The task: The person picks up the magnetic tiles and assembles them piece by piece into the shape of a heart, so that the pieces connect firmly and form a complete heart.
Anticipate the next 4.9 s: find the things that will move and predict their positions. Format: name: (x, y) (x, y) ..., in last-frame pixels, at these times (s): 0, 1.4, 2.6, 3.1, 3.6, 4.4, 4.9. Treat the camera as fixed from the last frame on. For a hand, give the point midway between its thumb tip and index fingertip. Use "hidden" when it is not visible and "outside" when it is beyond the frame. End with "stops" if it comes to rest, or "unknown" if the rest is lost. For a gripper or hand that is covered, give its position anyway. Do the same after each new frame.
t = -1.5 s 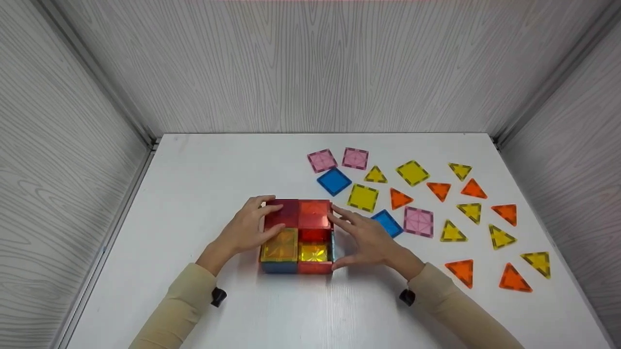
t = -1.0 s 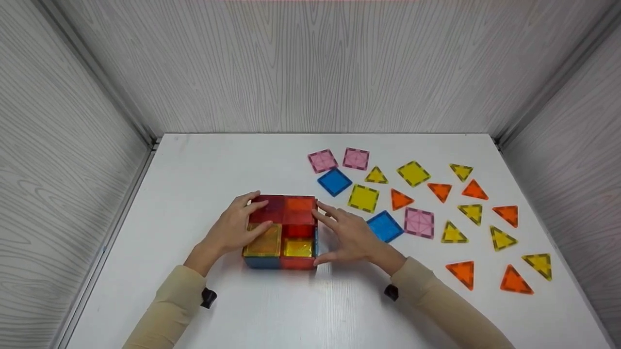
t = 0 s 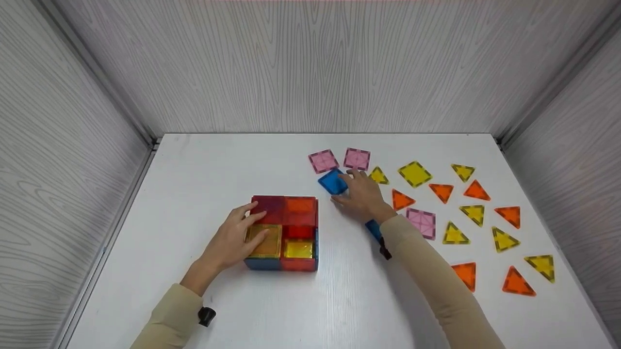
multicolored box of magnetic tiles: (282, 233) (282, 233) (282, 232) (282, 232) (280, 230) (252, 213) (251, 214)
blue square tile: (335, 182) (340, 196) (299, 242) (299, 242) (295, 239) (265, 221) (265, 221)
left hand: (264, 218) (263, 218) (263, 218) (266, 229) (265, 240) (237, 224) (248, 229)
right hand: (331, 182) (333, 199) (293, 246) (302, 246) (302, 244) (273, 225) (274, 227)

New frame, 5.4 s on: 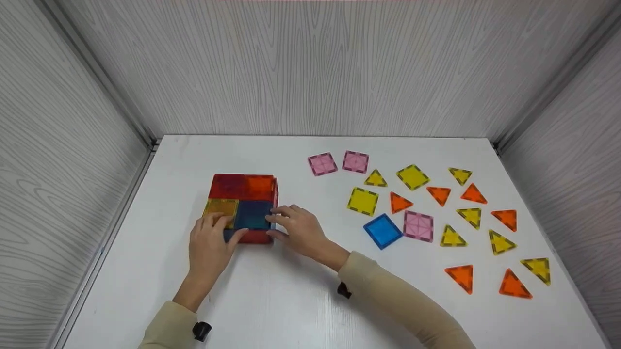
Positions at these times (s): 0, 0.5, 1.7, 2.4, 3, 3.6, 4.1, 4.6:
multicolored box of magnetic tiles: (241, 207) (237, 206) (220, 193) (207, 181) stops
blue square tile: (253, 214) (251, 213) (231, 197) (215, 185) stops
yellow triangle tile: (376, 179) (376, 179) (375, 179) (374, 179) (375, 181) (359, 189) (319, 208) (295, 226)
left hand: (236, 221) (243, 220) (222, 202) (206, 189) stops
right hand: (262, 221) (260, 219) (365, 176) (363, 175) (366, 177) (346, 185) (307, 206) (284, 223)

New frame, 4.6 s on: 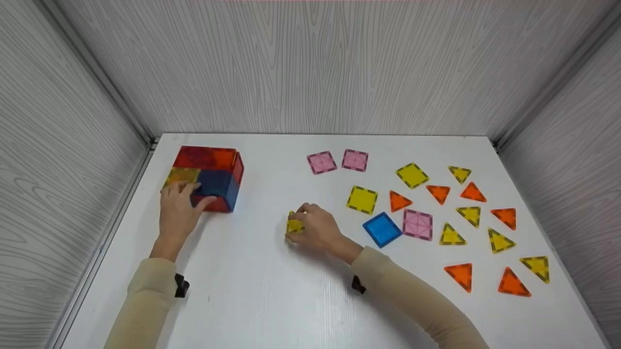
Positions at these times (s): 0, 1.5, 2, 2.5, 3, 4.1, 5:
yellow triangle tile: (294, 225) (288, 231) (288, 231) (288, 231) (289, 236) (301, 240) (307, 239)
orange triangle tile: (399, 201) (399, 201) (399, 201) (397, 200) (398, 199) (335, 227) (321, 232)
left hand: (204, 187) (262, 207) (286, 223) (287, 226) (287, 230) (300, 234) (309, 233)
right hand: (284, 222) (333, 208) (373, 196) (389, 198) (389, 197) (327, 226) (314, 232)

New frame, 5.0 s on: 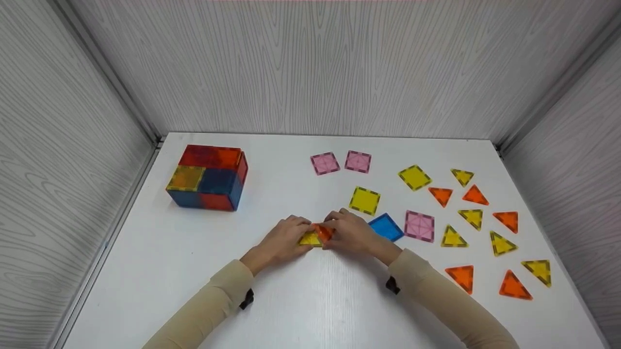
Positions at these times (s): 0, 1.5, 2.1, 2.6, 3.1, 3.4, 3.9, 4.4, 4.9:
orange triangle tile: (441, 196) (441, 196) (440, 195) (441, 198) (428, 198) (402, 204) (356, 228) (342, 234) (336, 236)
right hand: (316, 232) (420, 189) (431, 192) (433, 197) (419, 197) (395, 203) (349, 227) (335, 234) (329, 234)

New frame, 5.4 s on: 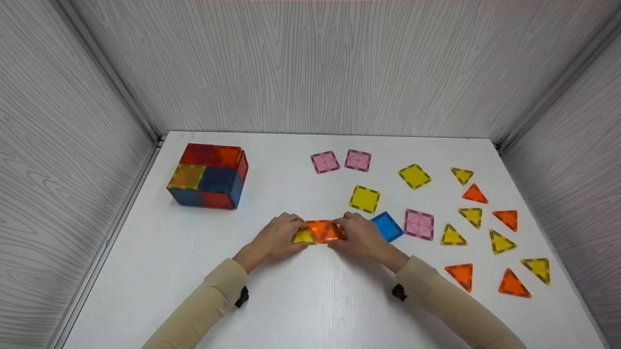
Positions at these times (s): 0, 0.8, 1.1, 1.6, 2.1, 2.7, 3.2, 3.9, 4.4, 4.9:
yellow triangle tile: (304, 236) (301, 232) (296, 227) (282, 217) (271, 206) (269, 199) stops
orange triangle tile: (317, 228) (315, 225) (309, 221) (295, 211) (285, 203) (283, 197) stops
orange triangle tile: (331, 233) (328, 231) (322, 227) (307, 218) (298, 208) (296, 199) stops
left hand: (304, 231) (305, 225) (298, 218) (283, 209) (269, 201) (266, 196) stops
right hand: (327, 230) (323, 225) (317, 218) (306, 207) (300, 205) (298, 198) (298, 197) (340, 200) (406, 217) (434, 231)

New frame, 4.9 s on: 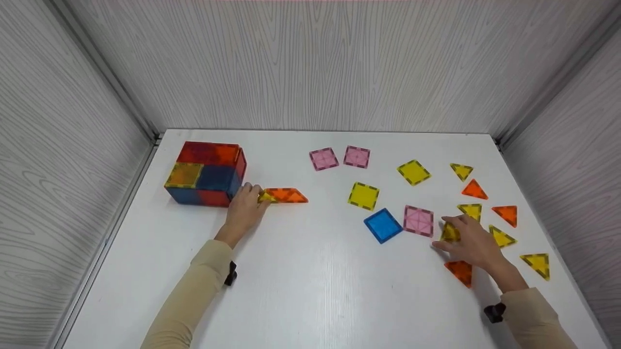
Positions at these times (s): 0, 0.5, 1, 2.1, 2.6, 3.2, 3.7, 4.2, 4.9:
yellow triangle tile: (450, 233) (451, 231) (445, 228) (327, 234) (302, 236) stops
left hand: (263, 193) (264, 192) (264, 192) (263, 191) (264, 191) (263, 191) (287, 219) (303, 233) (300, 232)
right hand: (434, 227) (435, 227) (428, 222) (313, 230) (289, 234) (295, 235) (369, 216) (440, 205) (465, 206)

